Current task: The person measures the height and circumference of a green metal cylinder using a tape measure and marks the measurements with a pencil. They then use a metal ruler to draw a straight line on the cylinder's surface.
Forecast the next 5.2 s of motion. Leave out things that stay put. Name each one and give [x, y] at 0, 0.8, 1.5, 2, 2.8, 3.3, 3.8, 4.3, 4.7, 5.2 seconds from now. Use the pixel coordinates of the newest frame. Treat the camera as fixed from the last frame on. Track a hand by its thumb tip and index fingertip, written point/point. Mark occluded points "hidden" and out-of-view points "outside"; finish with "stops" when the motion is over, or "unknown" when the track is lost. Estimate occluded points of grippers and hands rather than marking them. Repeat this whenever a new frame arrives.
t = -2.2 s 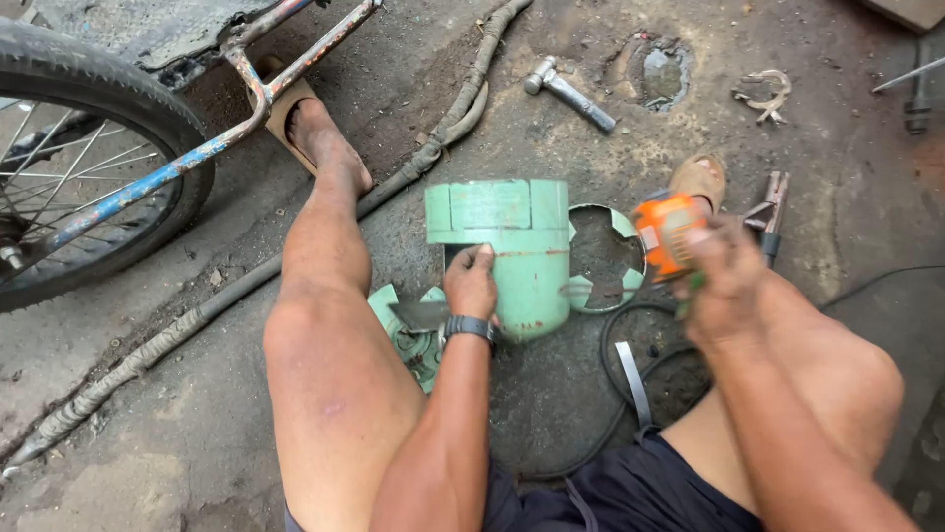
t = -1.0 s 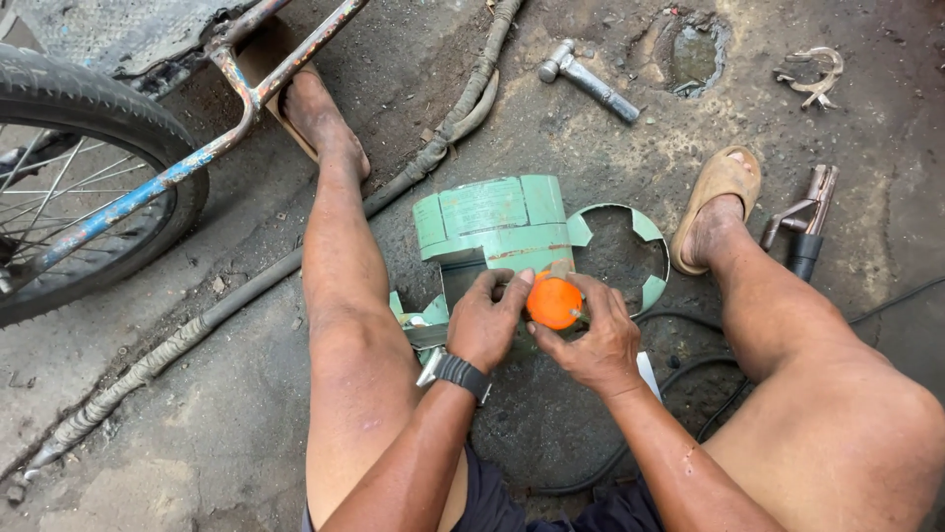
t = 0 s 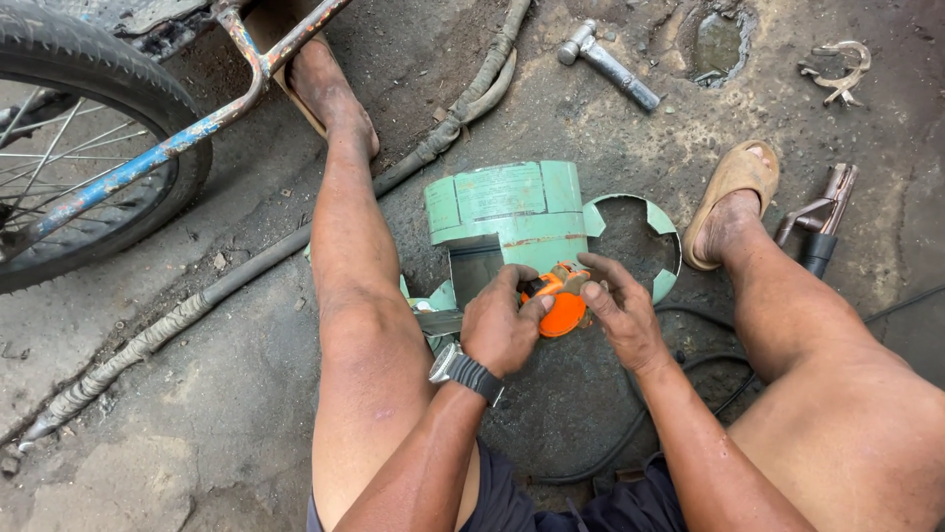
green metal cylinder: [511, 236] [511, 236] [511, 236] [511, 236] [511, 236] [516, 249] [515, 253] [529, 291] [531, 297] [535, 287]
orange tape measure: [558, 306] [561, 304] [549, 315] [557, 312] [584, 315] [582, 314] [595, 321] [640, 320] [627, 318] [628, 307]
green pencil: hidden [606, 290] [580, 305] [569, 311] hidden hidden hidden [643, 370] [628, 373] [630, 360]
left hand: [545, 298]/[532, 276] [549, 296]/[527, 279] [540, 286]/[525, 281] [531, 274]/[523, 281] [487, 243]/[485, 252] [454, 191]/[442, 184] [512, 208]/[494, 175] [527, 268]/[512, 230] [533, 290]/[518, 252] [528, 273]/[524, 243]
right hand: [586, 282]/[581, 256] [570, 277]/[568, 262] [547, 307]/[550, 280] [530, 338]/[545, 280] [565, 320]/[557, 281] [565, 313]/[559, 273] [592, 298]/[582, 273] [664, 286]/[648, 281] [650, 281]/[636, 277] [651, 278]/[638, 269]

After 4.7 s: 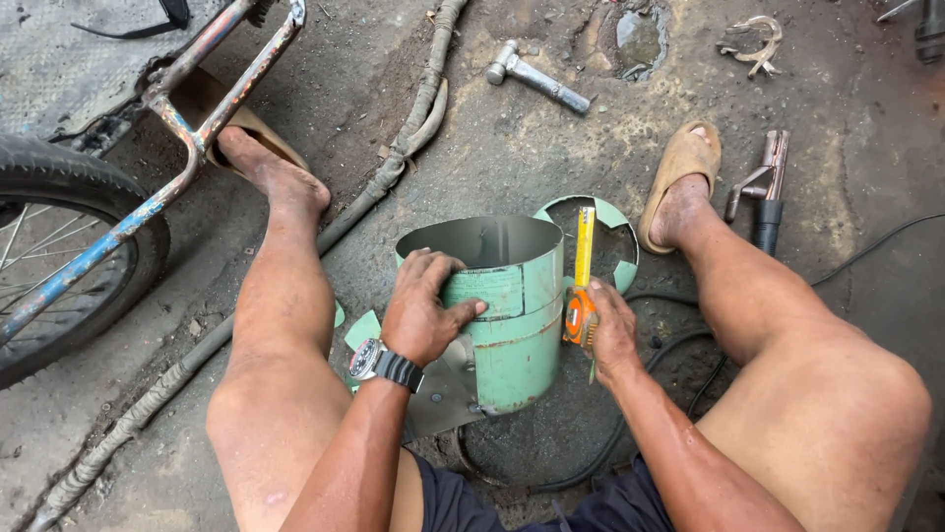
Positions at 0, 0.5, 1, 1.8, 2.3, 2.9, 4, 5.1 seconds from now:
green metal cylinder: [481, 315] [482, 304] [482, 243] [486, 225] [480, 247] stops
orange tape measure: [582, 318] [582, 308] [612, 283] [608, 320] [519, 381] [528, 470] [505, 443] [509, 449]
green pencil: [592, 371] [592, 358] [605, 333] [607, 381] hidden hidden hidden [539, 505]
left hand: [483, 308]/[463, 274] [473, 293]/[465, 265] [491, 308]/[480, 298] [497, 304]/[487, 281] [468, 281]/[465, 278] [463, 201]/[457, 227] [447, 170]/[435, 138] [453, 165]/[455, 154]
right hand: [594, 280]/[586, 277] [596, 276]/[587, 268] [643, 249]/[621, 239] [641, 282]/[607, 268] [516, 348]/[504, 327] [527, 427]/[509, 418] [509, 400]/[493, 389] [514, 406]/[491, 399]

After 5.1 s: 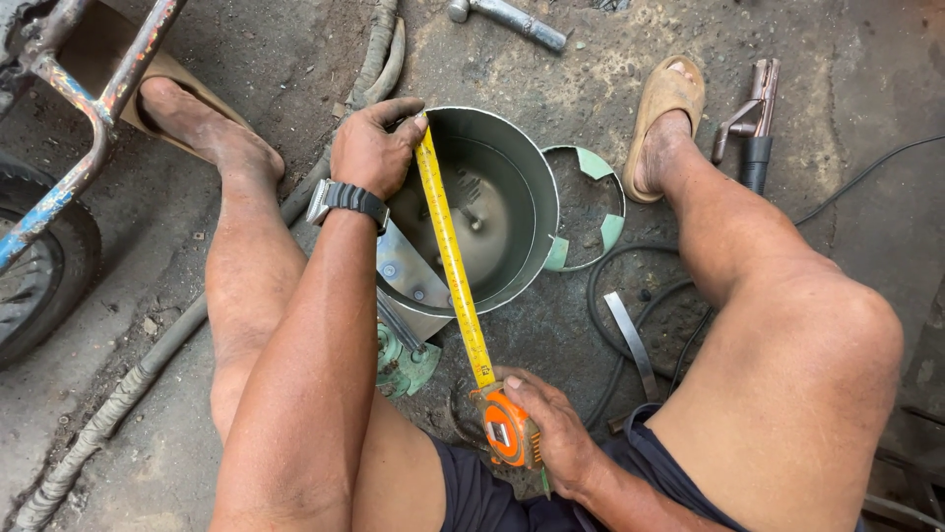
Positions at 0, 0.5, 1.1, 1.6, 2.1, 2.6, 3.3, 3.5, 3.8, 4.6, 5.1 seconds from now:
orange tape measure: [509, 429] [518, 423] [519, 424] [523, 424] [526, 418] [524, 411] stops
green pencil: [545, 482] [553, 478] [554, 478] [556, 477] [563, 478] [561, 471] [583, 376] [570, 348] [566, 325] [596, 307] [586, 313]
left hand: [420, 118]/[422, 105] [424, 116]/[429, 96] [416, 126]/[425, 101] [367, 101]/[362, 62] [483, 344]/[490, 334] [493, 331]/[478, 309] stops
right hand: [510, 383]/[485, 375] [521, 376]/[496, 369] [523, 377]/[494, 370] [526, 375]/[495, 370] [529, 375]/[499, 372] [522, 375]/[504, 361] [573, 341]/[565, 324] [583, 314]/[546, 326] [596, 306]/[554, 321] [587, 298]/[583, 290] [575, 311]/[568, 298]

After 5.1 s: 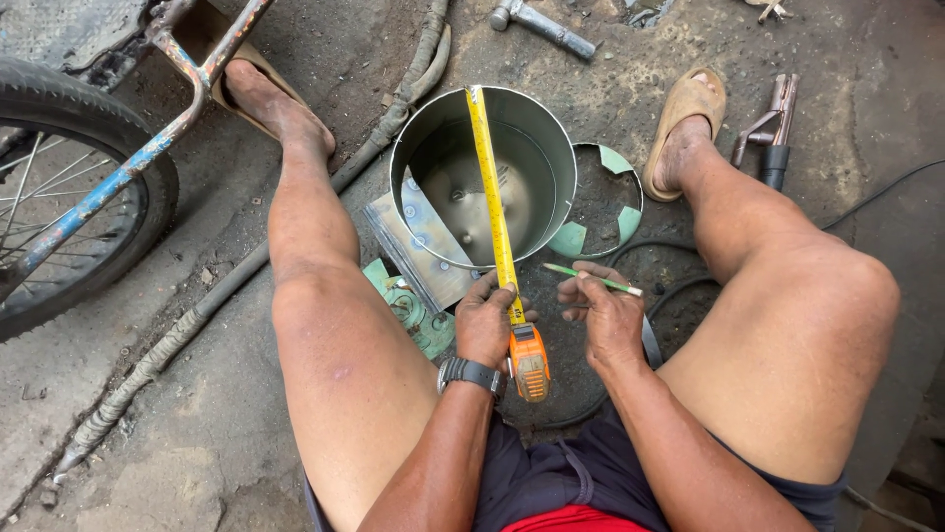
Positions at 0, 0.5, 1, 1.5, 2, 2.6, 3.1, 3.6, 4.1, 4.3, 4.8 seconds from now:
green metal cylinder: [483, 177] [483, 177] [483, 177] [483, 177] [483, 177] [483, 177] [483, 177] [482, 177] [489, 135] [473, 120] [481, 107]
orange tape measure: [529, 362] [524, 363] [522, 362] [519, 361] [518, 362] [520, 363] [486, 359] [473, 356] [464, 253] [438, 213] [449, 181]
green pencil: [594, 279] [575, 288] [550, 301] [561, 293] [522, 298] [522, 300] [511, 296] [511, 296] [549, 210] [569, 142] [547, 112]
left hand: [509, 285]/[499, 274] [506, 286]/[494, 274] [509, 286]/[499, 273] [504, 286]/[495, 274] [509, 286]/[499, 273] [514, 288]/[502, 273] [451, 269]/[440, 267] [492, 268]/[485, 260] [487, 159]/[482, 155] [465, 114]/[459, 113] [475, 80]/[470, 78]
right hand: [583, 276]/[578, 267] [556, 279]/[553, 277] [573, 294]/[539, 281] [554, 327]/[548, 297] [528, 331]/[510, 285] [526, 327]/[506, 282] [523, 327]/[509, 286] [518, 325]/[506, 281] [545, 234]/[552, 182] [561, 161]/[555, 133] [523, 107]/[517, 84]

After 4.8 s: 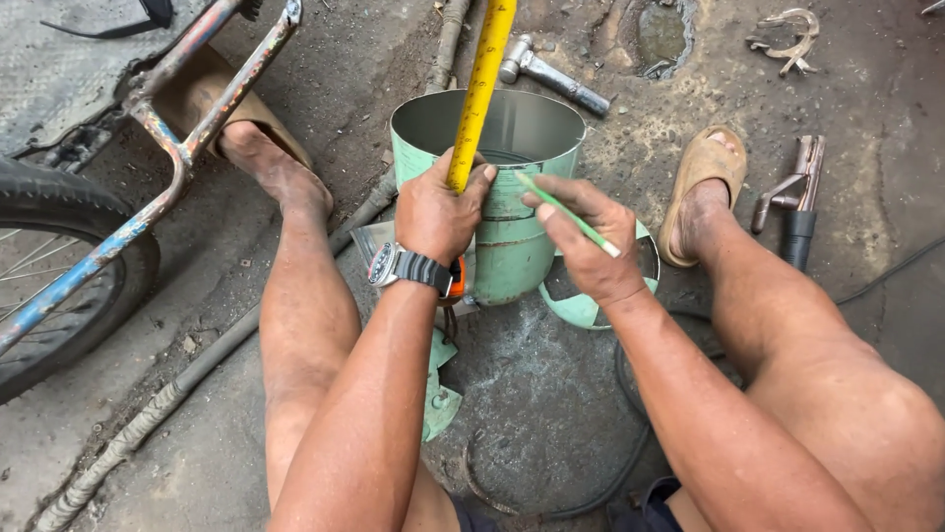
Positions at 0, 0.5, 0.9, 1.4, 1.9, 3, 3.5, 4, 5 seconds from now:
green metal cylinder: [492, 189] [495, 180] [491, 180] [488, 178] [488, 174] [522, 331] [510, 296] [507, 298] [505, 290]
orange tape measure: [455, 276] [466, 265] [463, 264] [461, 262] [462, 260] [453, 368] [287, 383] outside outside
green pencil: [569, 214] [560, 207] [555, 201] [550, 198] [567, 202] [566, 238] [559, 211] [569, 227] [725, 284]
left hand: [487, 169]/[481, 165] [493, 151]/[486, 147] [492, 151]/[483, 148] [489, 148]/[480, 146] [489, 143]/[479, 140] [495, 264]/[468, 256] [136, 250]/[151, 239] [238, 130]/[245, 124] [132, 125]/[139, 114]
right hand: [541, 209]/[535, 182] [530, 184]/[528, 167] [525, 177]/[523, 162] [521, 171]/[511, 162] [522, 175]/[510, 171] [525, 238]/[523, 238] [525, 201]/[526, 193] [538, 217]/[537, 201] [664, 263]/[661, 249]

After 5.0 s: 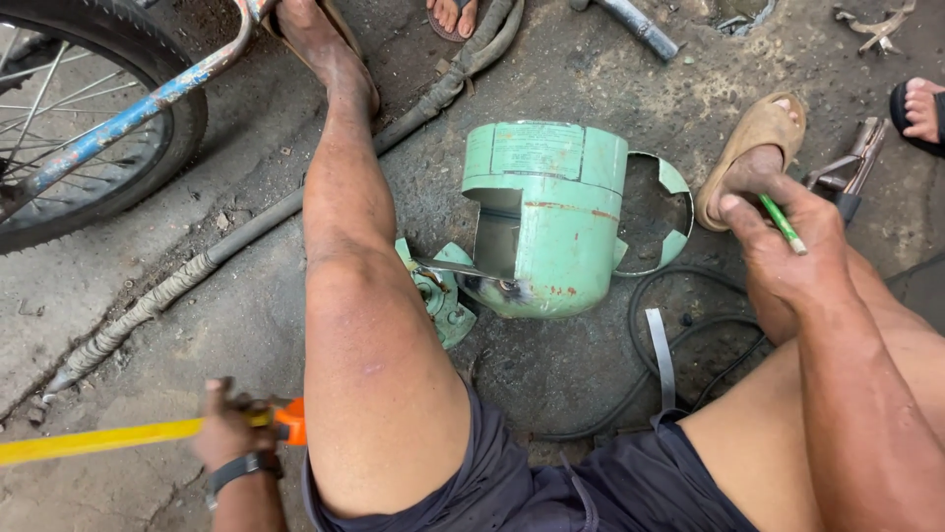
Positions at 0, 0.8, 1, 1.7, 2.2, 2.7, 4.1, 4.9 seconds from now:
orange tape measure: [291, 421] [204, 423] [300, 396] [637, 287] [699, 228] [671, 200] [663, 187] [647, 211]
green pencil: [783, 223] [736, 204] [736, 208] [659, 263] [730, 217] [708, 192] [690, 173] [661, 215]
left hand: outside outside/[55, 194] [110, 274]/[163, 251] [530, 209]/[567, 217] [526, 195]/[544, 201] [477, 184]/[478, 193] [505, 192]/[501, 217] [515, 189]/[494, 203]
right hand: [723, 196]/[723, 182] [690, 174]/[696, 155] [678, 179]/[684, 157] [629, 329]/[604, 238] [692, 266]/[661, 204] [677, 219]/[642, 200] [664, 191]/[631, 181] [646, 231]/[616, 195]

